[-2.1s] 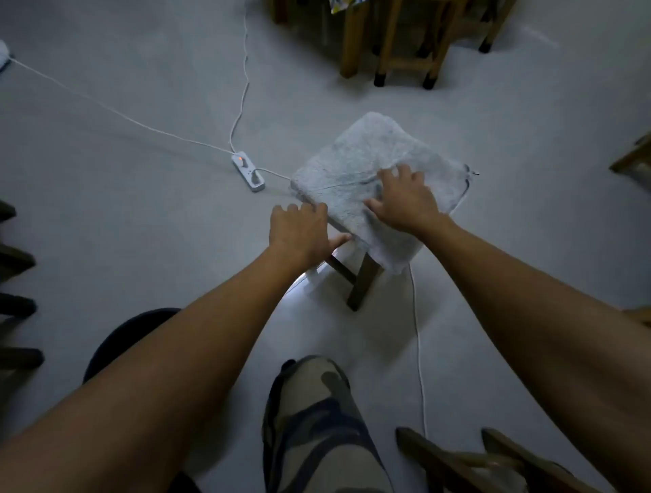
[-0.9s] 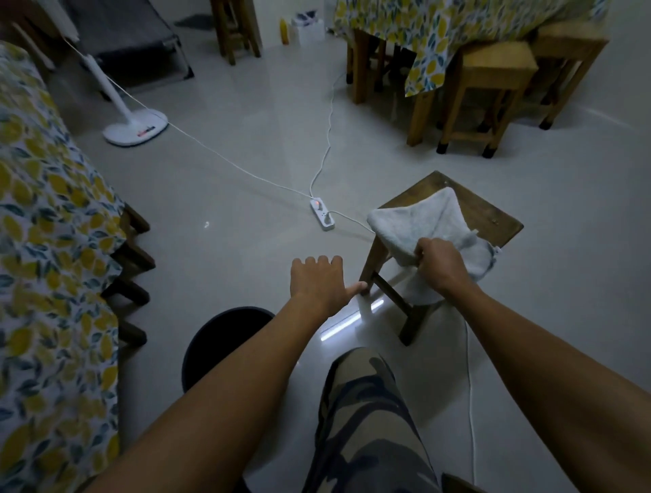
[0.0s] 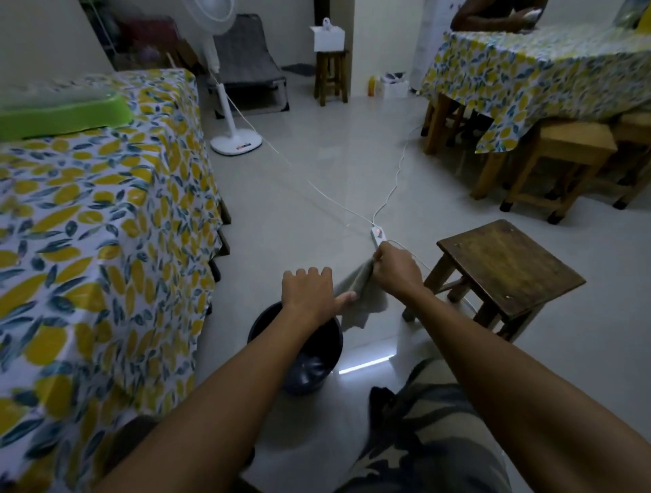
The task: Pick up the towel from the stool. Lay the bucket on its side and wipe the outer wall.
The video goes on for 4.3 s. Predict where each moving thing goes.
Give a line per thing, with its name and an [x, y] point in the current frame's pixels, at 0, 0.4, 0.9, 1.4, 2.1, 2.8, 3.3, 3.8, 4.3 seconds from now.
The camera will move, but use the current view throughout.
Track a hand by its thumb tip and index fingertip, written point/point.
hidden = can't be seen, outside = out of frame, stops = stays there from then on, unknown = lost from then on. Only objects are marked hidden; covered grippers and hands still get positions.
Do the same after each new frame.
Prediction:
light grey towel: [363, 293] [331, 300] [340, 280] [345, 273] [367, 265] [342, 277] [322, 302] [329, 317] [332, 312]
black plastic bucket: [300, 351] [300, 351] [300, 351] [291, 338] [309, 314] [322, 316] [319, 320] stops
left hand: [351, 293]/[319, 280] [323, 310]/[298, 301] [342, 337]/[326, 330] [337, 341]/[330, 334] [310, 299]/[312, 302] [314, 310]/[303, 311] [312, 327]/[297, 288] [308, 336]/[300, 296] [308, 338]/[296, 297]
right hand: [375, 258]/[373, 258] [342, 269]/[342, 271] [355, 264]/[353, 264] [362, 260]/[360, 260] [380, 253]/[379, 251] [354, 264]/[352, 264] [322, 295]/[321, 294] [306, 324]/[312, 309] [311, 307]/[318, 296]

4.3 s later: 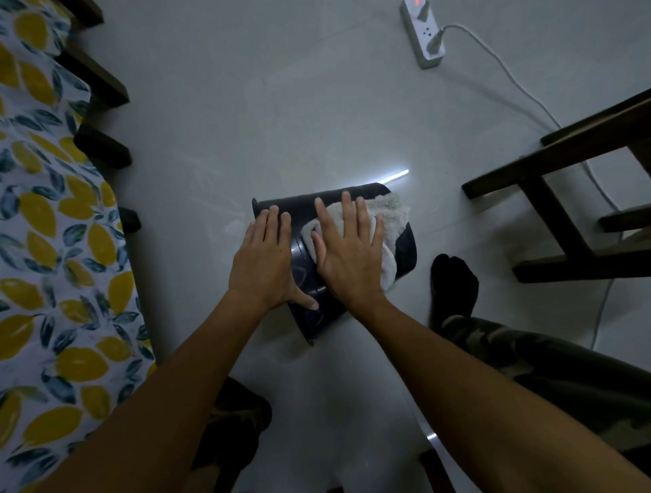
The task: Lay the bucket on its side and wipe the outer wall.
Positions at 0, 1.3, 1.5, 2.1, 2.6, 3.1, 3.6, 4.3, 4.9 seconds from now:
light grey towel: [362, 237] [380, 206] [358, 246] [377, 201] [392, 203] [387, 228] [359, 257] [358, 215] [359, 261]
black plastic bucket: [329, 256] [331, 258] [330, 258] [331, 262] [321, 218] [331, 275] [328, 283] stops
left hand: [324, 304]/[281, 213] [331, 303]/[284, 210] [329, 300]/[283, 216] [338, 315]/[290, 224] [311, 278]/[288, 206] [338, 306]/[282, 228] [340, 312]/[281, 241] [337, 313]/[275, 235] [337, 304]/[278, 239]
right hand: [318, 233]/[327, 201] [346, 206]/[352, 181] [314, 294]/[317, 249] [378, 198]/[385, 189] [397, 189]/[399, 185] [382, 240]/[392, 210] [321, 290]/[319, 249] [327, 209]/[329, 207] [324, 297]/[319, 263]

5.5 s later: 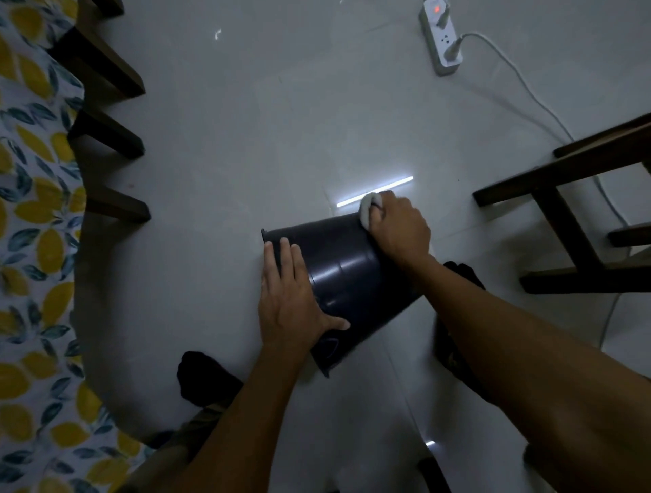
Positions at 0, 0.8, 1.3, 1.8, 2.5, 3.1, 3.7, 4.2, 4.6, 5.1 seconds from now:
light grey towel: [373, 209] [394, 226] [404, 271] [395, 279] [375, 282] [356, 279] [351, 266] [380, 281] [387, 241] [401, 214]
black plastic bucket: [340, 287] [326, 242] [335, 286] [338, 301] [332, 324] [339, 332] [341, 329] [341, 332] [345, 325] [331, 239]
left hand: [355, 327]/[292, 246] [314, 304]/[291, 259] [349, 323]/[300, 262] [354, 331]/[298, 265] [357, 354]/[290, 277] [365, 360]/[293, 292] [368, 364]/[291, 300] [371, 370]/[296, 304] [372, 360]/[299, 292] [320, 301]/[293, 236]
right hand: [377, 206]/[382, 206] [402, 222]/[402, 207] [412, 276]/[425, 243] [392, 293]/[401, 259] [340, 283]/[354, 251] [314, 290]/[318, 265] [304, 263]/[311, 254] [352, 290]/[349, 262] [389, 233]/[399, 237] [410, 205]/[416, 206]

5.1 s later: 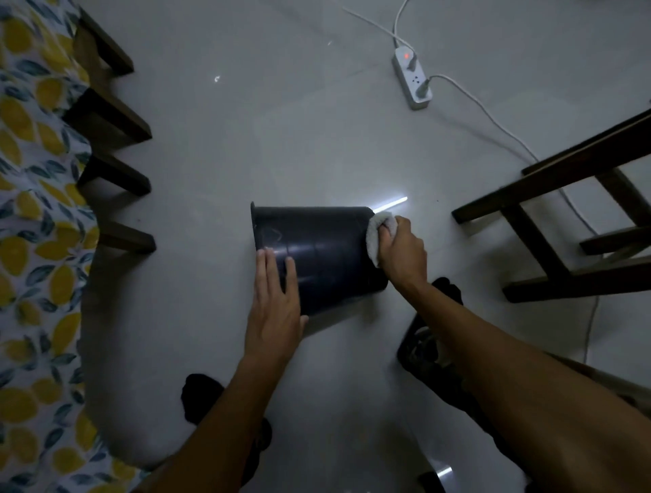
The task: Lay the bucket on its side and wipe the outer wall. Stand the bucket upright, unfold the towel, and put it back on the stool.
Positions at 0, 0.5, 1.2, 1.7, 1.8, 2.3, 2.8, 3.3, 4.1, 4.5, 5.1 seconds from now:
light grey towel: [380, 235] [394, 253] [363, 300] [381, 284] [382, 285] [403, 283] [385, 293] [395, 326] hidden hidden outside
black plastic bucket: [318, 259] [345, 329] [340, 354] [342, 347] [340, 342] [270, 315] [285, 326] [311, 306] stops
left hand: [310, 316]/[283, 258] [340, 340]/[288, 282] [351, 368]/[279, 309] [347, 367]/[283, 311] [339, 358]/[288, 306] [341, 337]/[352, 311] [393, 349]/[386, 329] [418, 374]/[387, 342] unknown
right hand: [386, 226]/[393, 227] [399, 244]/[406, 231] [330, 304]/[332, 291] [380, 274]/[388, 275] [382, 272]/[390, 274] [411, 252]/[404, 265] [383, 262]/[396, 268] [399, 275]/[413, 292] unknown

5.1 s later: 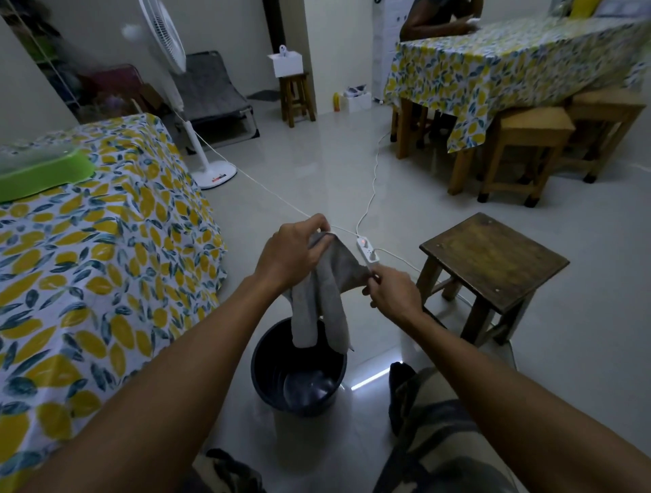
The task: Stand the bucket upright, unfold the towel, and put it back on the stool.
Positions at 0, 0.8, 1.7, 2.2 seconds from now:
light grey towel: [323, 287] [482, 266] [486, 258] [482, 266]
left hand: [332, 236]/[325, 234] [427, 218]/[425, 221] [462, 197]/[467, 198] [505, 234]/[500, 216]
right hand: [370, 275]/[371, 268] [574, 251]/[572, 259] [571, 242]/[568, 252] [519, 249]/[539, 241]

